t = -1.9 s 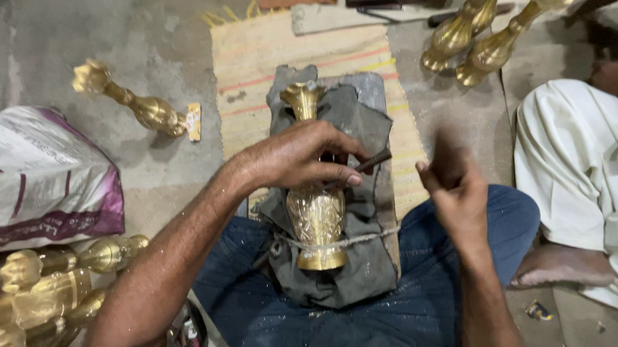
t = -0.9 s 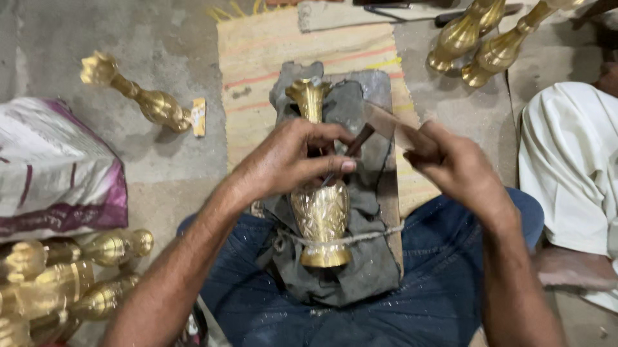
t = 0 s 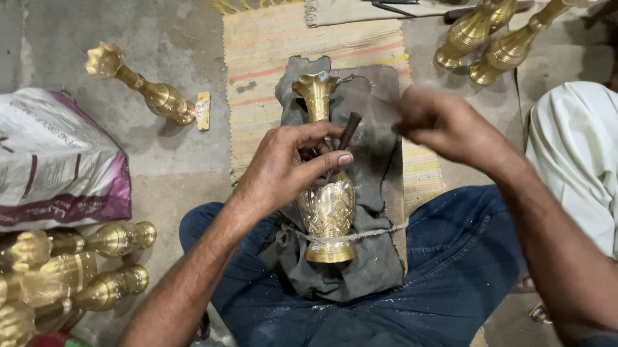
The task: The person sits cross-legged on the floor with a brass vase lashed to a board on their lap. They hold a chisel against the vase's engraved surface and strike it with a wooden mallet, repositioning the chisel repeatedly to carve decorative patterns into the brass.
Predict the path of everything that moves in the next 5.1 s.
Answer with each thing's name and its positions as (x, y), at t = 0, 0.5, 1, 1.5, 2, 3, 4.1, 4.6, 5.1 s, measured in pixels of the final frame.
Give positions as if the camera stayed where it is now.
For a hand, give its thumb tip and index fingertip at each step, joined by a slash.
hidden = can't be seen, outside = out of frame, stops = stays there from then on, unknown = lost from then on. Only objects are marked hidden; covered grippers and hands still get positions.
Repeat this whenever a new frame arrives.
dark metal chisel: (344, 143) (335, 141) (332, 143) (329, 145) (328, 145) (321, 154) (323, 161) (324, 163) (327, 171)
wooden mallet stick: (386, 109) (380, 101) (382, 79) (399, 50) (399, 51) (365, 94) (363, 109) (361, 101) (388, 74)
left hand: (346, 160)/(346, 138) (339, 159)/(336, 138) (337, 161)/(335, 143) (336, 161)/(335, 145) (334, 162)/(332, 144) (328, 171)/(321, 148) (331, 179)/(321, 151) (333, 186)/(324, 160) (332, 193)/(320, 165)
right hand: (396, 135)/(404, 125) (398, 123)/(393, 97) (399, 103)/(397, 83) (399, 97)/(421, 86) (411, 108)/(424, 100) (395, 100)/(394, 76) (409, 112)/(406, 86) (399, 106)/(410, 77) (397, 112)/(417, 94)

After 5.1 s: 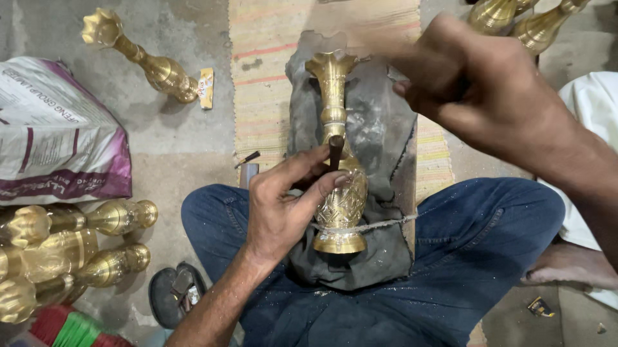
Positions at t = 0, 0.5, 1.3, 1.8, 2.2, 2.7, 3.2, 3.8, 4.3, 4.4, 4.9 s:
dark metal chisel: (335, 157) (338, 157) (340, 161) (337, 162) (333, 166) (276, 154) (299, 161) (301, 159) (301, 167) (300, 168) (303, 172)
wooden mallet stick: (406, 56) (410, 47) (395, 105) (412, 59) (395, 86) (372, 73) (304, 83) (272, 84) (253, 86) (293, 118) (268, 120)
left hand: (339, 180)/(327, 151) (342, 180)/(335, 151) (341, 184)/(339, 158) (339, 185)/(334, 157) (339, 187)/(337, 159) (297, 164)/(290, 149) (315, 168)/(302, 148) (319, 166)/(308, 152) (321, 173)/(307, 163) (321, 173)/(307, 165) (323, 176)/(309, 175)
right hand: (412, 98)/(435, 79) (413, 110)/(427, 81) (434, 117)/(440, 84) (421, 123)/(435, 91) (420, 124)/(427, 83) (413, 103)/(422, 65) (364, 82)/(353, 43) (317, 74)/(316, 55) (323, 97)/(320, 69) (359, 76)/(358, 48) (317, 73)/(297, 58)

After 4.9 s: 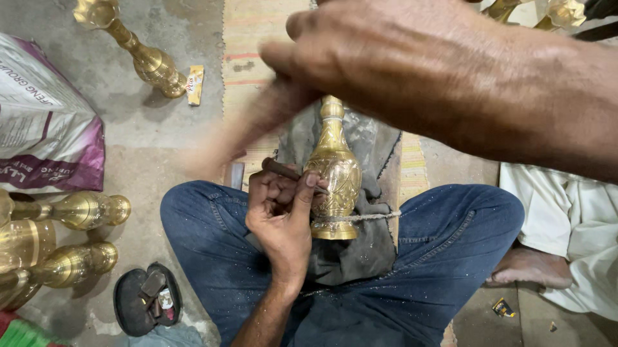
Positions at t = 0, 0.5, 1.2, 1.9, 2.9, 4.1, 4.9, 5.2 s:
dark metal chisel: (290, 173) (290, 177) (292, 181) (297, 189) hidden (310, 165) (307, 183) (304, 177)
wooden mallet stick: (266, 114) (244, 98) (248, 118) (314, 145) (323, 159) (354, 79) (355, 135) (344, 127)
left hand: (309, 178)/(296, 176) (311, 180)/(293, 182) (314, 185)/(297, 183) (314, 192)/(300, 194) (295, 199)/(272, 193) (322, 184)/(307, 158) (317, 191)/(301, 179) (315, 193)/(297, 177)
right hand: (317, 73)/(299, 57) (312, 82)/(312, 62) (381, 104)/(335, 79) (384, 98)/(381, 78) (389, 106)/(390, 84) (394, 122)/(404, 85) (406, 123)/(409, 95) (392, 126)/(408, 103)

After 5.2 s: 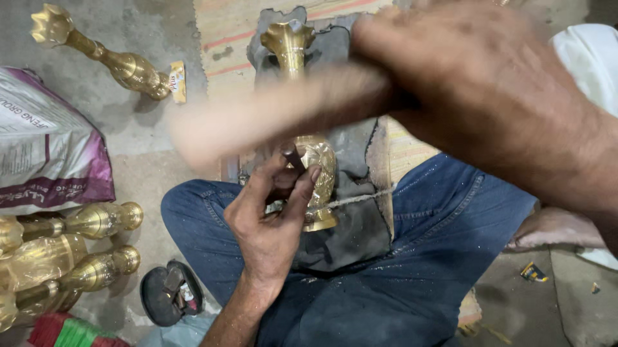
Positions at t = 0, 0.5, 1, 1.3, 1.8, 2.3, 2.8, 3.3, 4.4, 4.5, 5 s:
dark metal chisel: (295, 162) (295, 165) hidden hidden hidden hidden (239, 166) (250, 166) (325, 140) (326, 134) (330, 141)
wooden mallet stick: (319, 104) (320, 93) (340, 130) (337, 133) (337, 145) (362, 154) (334, 100) (305, 120) (405, 97) (436, 88) (399, 107)
left hand: (310, 177)/(289, 163) (309, 181)/(293, 164) (311, 184)/(290, 171) (315, 184)/(298, 164) (313, 204)/(298, 184) (316, 196)/(302, 184) (264, 168)/(245, 156) (262, 158)/(250, 148) (327, 161)/(324, 130) (325, 158)/(323, 129) (330, 160)/(332, 125)
right hand: (372, 95)/(385, 65) (381, 114)/(391, 71) (402, 87)/(395, 71) (393, 107)/(403, 81) (384, 127)/(395, 95) (411, 113)/(404, 92) (329, 160)/(333, 97) (306, 166)/(327, 110) (419, 98)/(440, 74) (411, 113)/(433, 103) (433, 113)/(445, 100)

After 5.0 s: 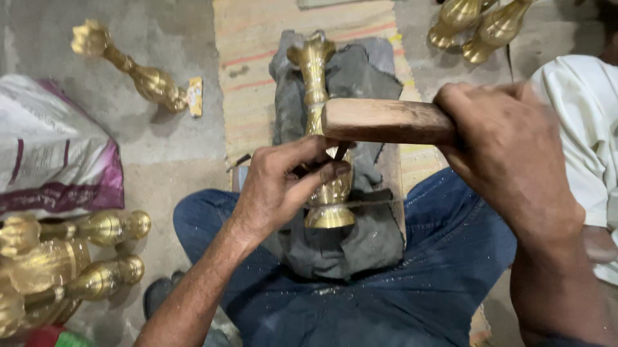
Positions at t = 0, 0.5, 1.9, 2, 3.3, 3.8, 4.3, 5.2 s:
dark metal chisel: (341, 152) (345, 157) (348, 169) hidden hidden hidden (286, 156) (312, 115)
wooden mallet stick: (406, 122) (413, 124) (453, 115) (417, 148) (407, 130) (411, 133) (399, 125) (390, 10)
left hand: (341, 170)/(343, 138) (338, 176)/(345, 150) (338, 191)/(347, 158) (335, 190)/(342, 157) (329, 187)/(333, 155) (329, 188)/(335, 160) (302, 167)/(301, 148) (326, 126)/(315, 109)
right hand: (438, 129)/(449, 116) (447, 129)/(456, 114) (433, 141)/(456, 118) (441, 149)/(450, 127) (441, 117)/(456, 106) (450, 136)/(456, 109) (414, 144)/(426, 119) (368, 51)/(379, 39)

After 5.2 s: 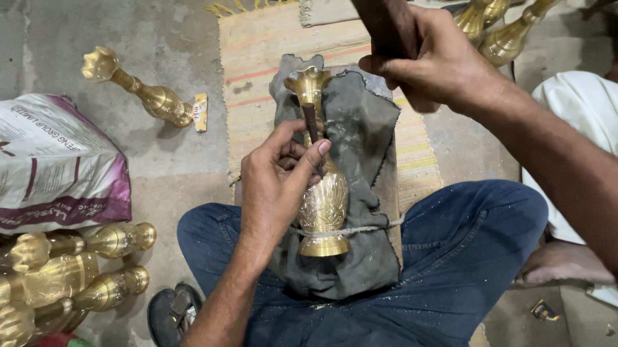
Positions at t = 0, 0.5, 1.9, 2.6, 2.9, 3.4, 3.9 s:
dark metal chisel: (313, 133) (315, 135) (322, 135) (325, 142) (324, 141) (324, 141) (323, 148)
wooden mallet stick: (391, 29) (359, 81) (364, 89) (365, 94) (407, 51) (366, 86) (408, 54)
left hand: (327, 144)/(316, 127) (327, 146)/(318, 130) (330, 151)/(325, 130) (332, 159)/(322, 134) (331, 161)/(318, 134) (332, 161)/(322, 139) (332, 169)/(320, 141)
right hand: (369, 69)/(381, 57) (393, 91)/(385, 70) (390, 107)/(396, 88) (396, 101)/(399, 83) (394, 84)/(411, 79) (393, 89)/(388, 60) (390, 90)/(411, 87)

